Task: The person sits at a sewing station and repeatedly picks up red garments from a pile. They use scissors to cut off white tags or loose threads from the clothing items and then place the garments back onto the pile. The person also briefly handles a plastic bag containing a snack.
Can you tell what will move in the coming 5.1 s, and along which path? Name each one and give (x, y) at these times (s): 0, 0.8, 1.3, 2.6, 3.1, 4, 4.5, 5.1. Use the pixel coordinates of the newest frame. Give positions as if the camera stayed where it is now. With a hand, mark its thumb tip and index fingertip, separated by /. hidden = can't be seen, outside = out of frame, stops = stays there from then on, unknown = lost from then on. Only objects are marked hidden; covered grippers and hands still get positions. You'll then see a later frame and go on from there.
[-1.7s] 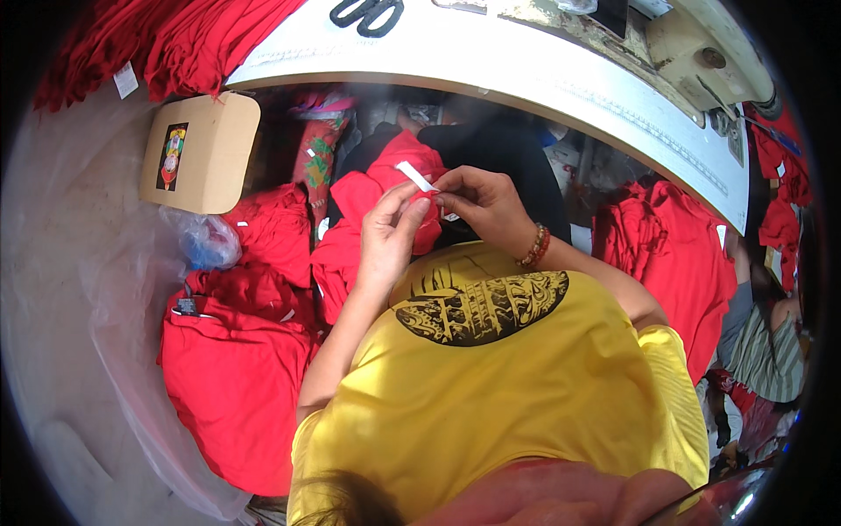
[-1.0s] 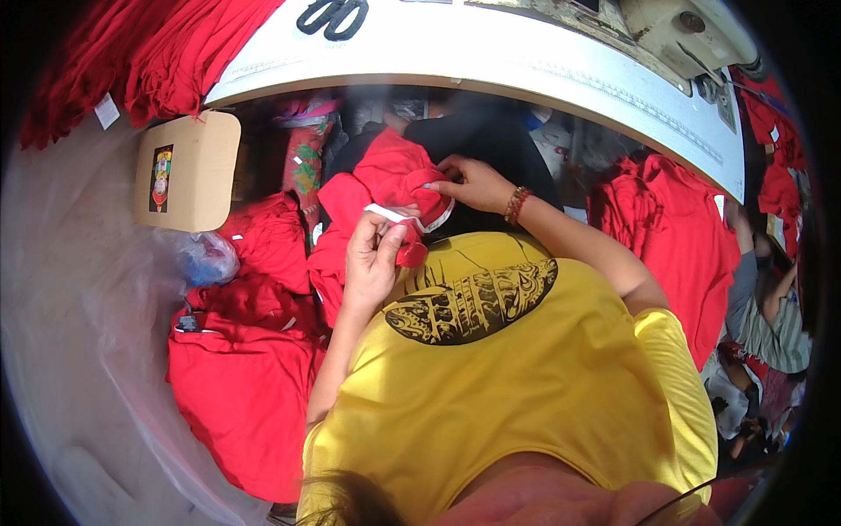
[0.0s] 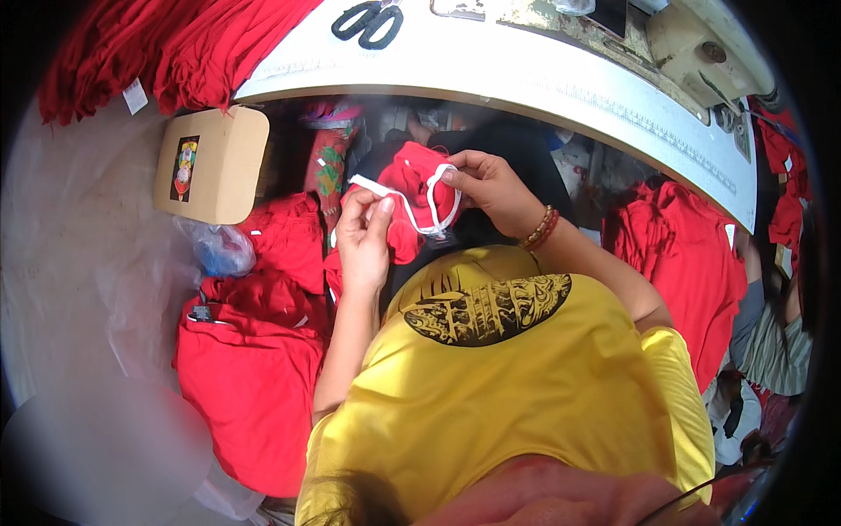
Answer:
red shirt with white neck tape: (405, 204) (391, 212) (390, 213) (405, 203) (555, 224) (556, 226) (560, 230) (546, 228)
left hand: (391, 204)/(386, 197) (413, 223)/(403, 201) (398, 216)/(392, 203) (426, 205)/(419, 185) (551, 157)/(554, 145) (578, 199)/(582, 188) (579, 197)/(581, 192) (577, 203)/(566, 199)
right hand: (443, 175)/(435, 177) (435, 215)/(420, 208) (435, 220)/(427, 200) (449, 208)/(443, 200) (597, 204)/(592, 190) (581, 213)/(583, 201) (582, 220)/(588, 203) (555, 218)/(579, 174)

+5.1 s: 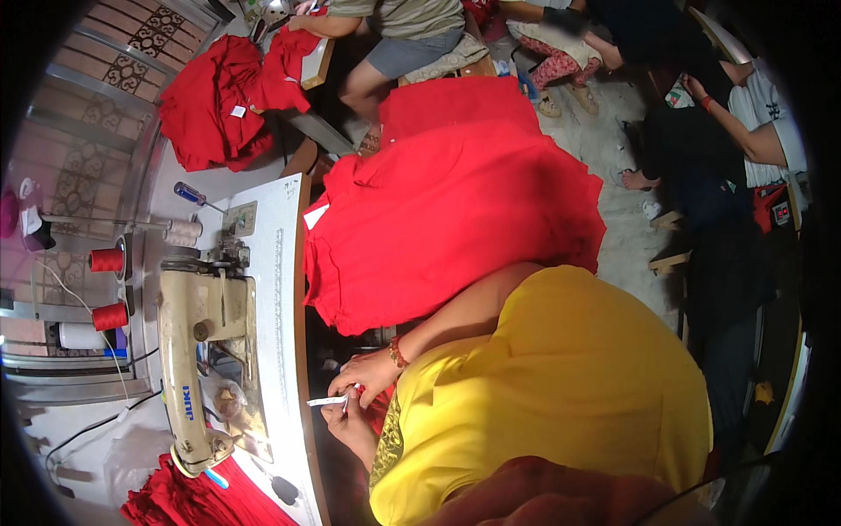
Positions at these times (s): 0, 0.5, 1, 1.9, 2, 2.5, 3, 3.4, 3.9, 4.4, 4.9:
black-handled scissors: (277, 483) (277, 483) (277, 483) (277, 483) (277, 483) (277, 483) (277, 483) (299, 488) (384, 446) (385, 438) (288, 484)
red shirt with white neck tape: (376, 409) (377, 414) (415, 408) (435, 386) (434, 383) (435, 381) (430, 394) (434, 395) (431, 402) (436, 408) (446, 393)
left hand: (352, 390)/(353, 398) (346, 396)/(346, 395) (352, 408)/(343, 403) (354, 418)/(343, 414) (353, 419)/(345, 415) (351, 414)/(344, 419) (287, 472)/(274, 479) (313, 503)/(311, 501) (409, 462)/(396, 456) (405, 451)/(393, 444) (294, 490)/(294, 497)
right hand: (364, 409)/(332, 396) (357, 400)/(348, 396) (355, 399)/(357, 395) (359, 408)/(354, 408) (361, 408)/(354, 408) (364, 408)/(361, 407) (346, 399)/(351, 400) (347, 397)/(350, 399) (348, 408)/(349, 409) (358, 410)/(358, 413) (388, 392)/(375, 382)

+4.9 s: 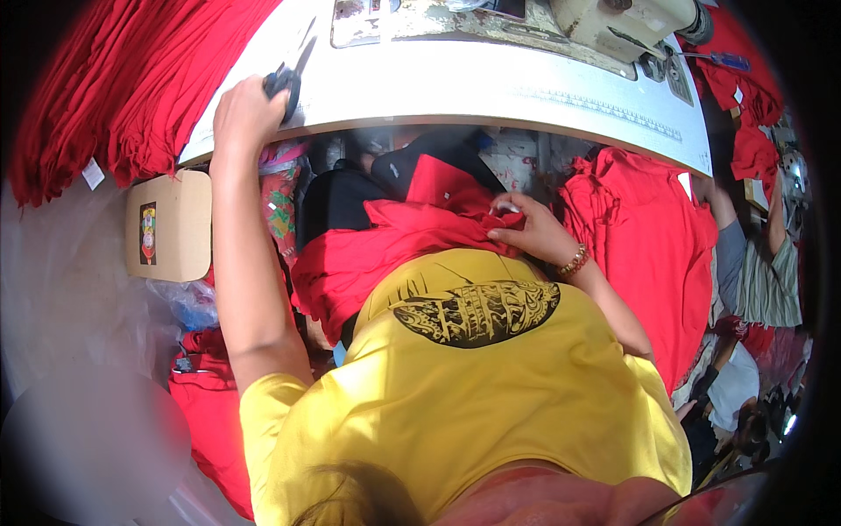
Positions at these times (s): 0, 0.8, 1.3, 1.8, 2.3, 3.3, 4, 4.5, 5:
red shirt with white neck tape: (407, 237) (324, 186) (322, 257) (359, 223) (359, 223) (359, 223) (359, 223) hidden hidden
red shirt with white neck tape: (214, 427) (214, 427) (214, 427) (214, 427) (214, 427) (225, 457) (162, 362) (301, 254) (328, 252)
left hand: (282, 91)/(264, 91) (181, 200)/(158, 178) (160, 379)/(149, 369) (304, 325)/(278, 289) (164, 398)/(145, 391) (167, 396)/(161, 388) (84, 395)/(71, 378) (298, 267)/(290, 188) (344, 339)/(334, 318)
right hand: (493, 233)/(494, 208) (486, 87)/(465, 58) (542, 156)/(502, 125) outside outside (365, 192)/(342, 132) (198, 370)/(124, 305) (185, 194)/(178, 194) (425, 219)/(420, 214)

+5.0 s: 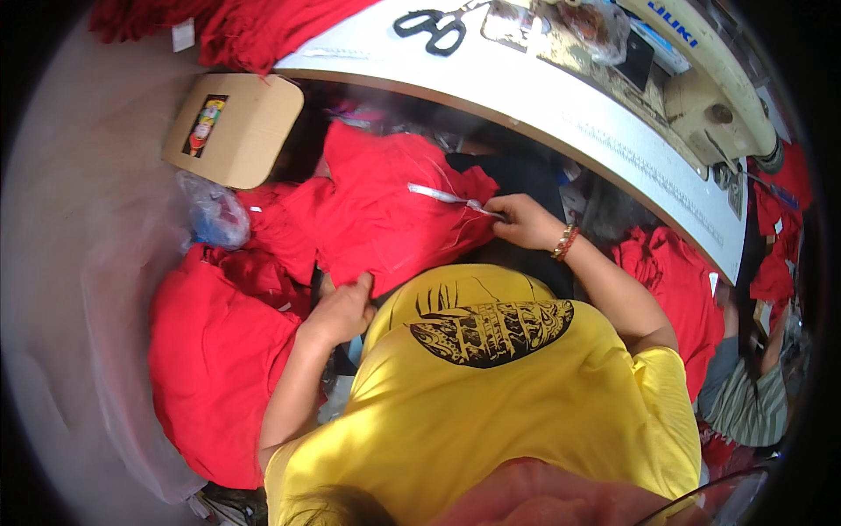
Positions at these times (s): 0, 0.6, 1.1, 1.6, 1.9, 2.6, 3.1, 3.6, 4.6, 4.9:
red shirt with white neck tape: (388, 217) (395, 198) (386, 201) (390, 202) (393, 204) (382, 203) (386, 201) (392, 196) (431, 197) (398, 204)
left hand: (366, 308)/(364, 284) (441, 243)/(437, 232) (447, 221)/(450, 212) (439, 219)/(443, 212) (441, 231)/(440, 237) (417, 230)/(411, 206) (415, 233)/(406, 210) (418, 231)/(413, 213) (435, 191)/(433, 175) (463, 203)/(464, 189)
right hand: (493, 224)/(488, 217) (474, 215)/(467, 195) (459, 215)/(459, 179) (458, 217)/(460, 210) (466, 227)/(467, 218) (437, 218)/(431, 210) (442, 223)/(434, 216) (443, 220)/(435, 217) (513, 224)/(513, 191) (463, 233)/(463, 165)

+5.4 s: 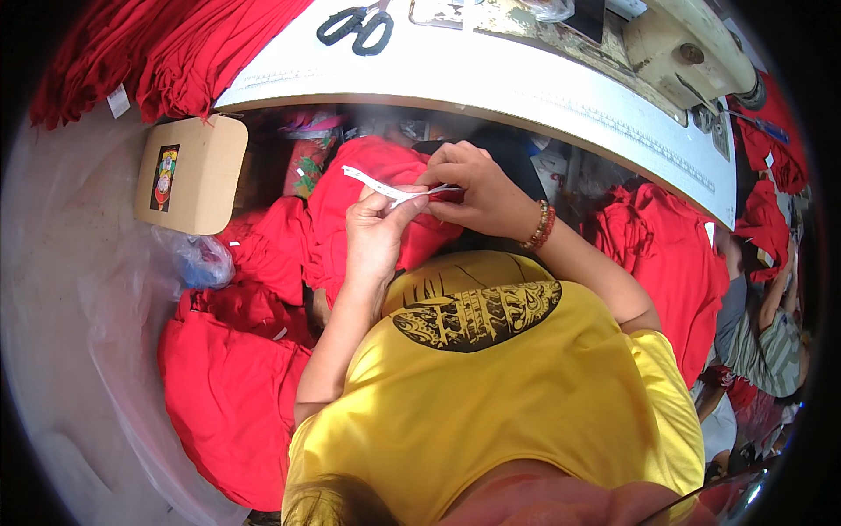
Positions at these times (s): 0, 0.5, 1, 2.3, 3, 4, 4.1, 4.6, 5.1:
black-handled scissors: (365, 20) (365, 20) (365, 20) (365, 20) (340, 95) (406, 244) (406, 246) (366, 60) hidden
red shirt with white neck tape: (361, 210) (372, 207) (371, 207) (401, 219) (395, 209) (375, 204) (376, 205) (392, 204) (403, 212)
left hand: (422, 202)/(421, 189) (403, 191)/(420, 167) (425, 185)/(420, 174) (389, 127)/(368, 113) (321, 130)/(320, 116) (388, 278)/(386, 260) (390, 280)/(388, 261) (343, 71)/(335, 58) (395, 223)/(384, 207)
right hand: (431, 212)/(419, 185) (438, 196)/(431, 192) (440, 195)/(433, 187) (446, 188)/(441, 189) (458, 180)/(449, 178) (444, 205)/(436, 208) (444, 201)/(437, 205) (467, 224)/(465, 211) (428, 192)/(419, 156)

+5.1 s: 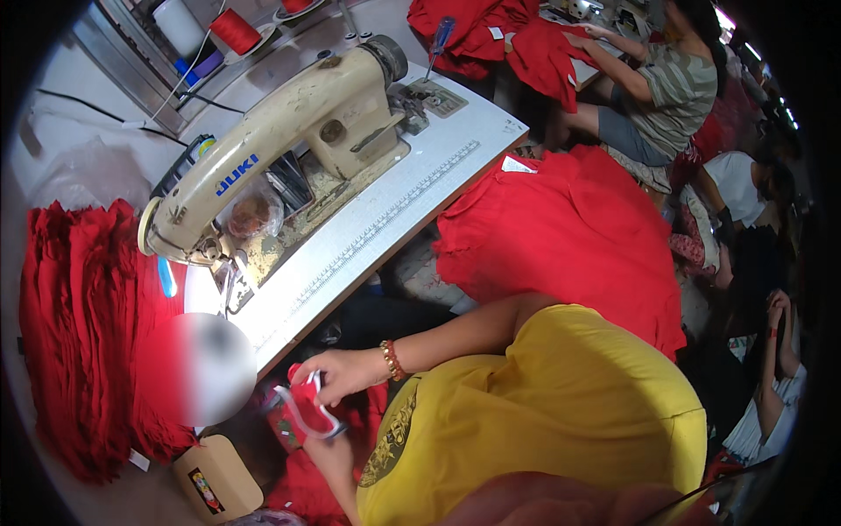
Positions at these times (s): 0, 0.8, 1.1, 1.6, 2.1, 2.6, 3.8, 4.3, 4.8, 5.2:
red shirt with white neck tape: (335, 414) (190, 439) (267, 446) (323, 430) (333, 441) (333, 441) (333, 441) (333, 441) (333, 441) hidden
red shirt with white neck tape: outside outside outside outside outside outside outside outside (341, 445) (327, 444)
right hand: (318, 402)/(302, 386) (151, 337)/(137, 327) (265, 286)/(251, 290) (339, 374)/(317, 373) (392, 363)/(378, 356) (377, 362)/(364, 357) (351, 379)/(335, 376) (204, 406)/(218, 450) (313, 402)/(301, 407) (350, 367)/(333, 372)

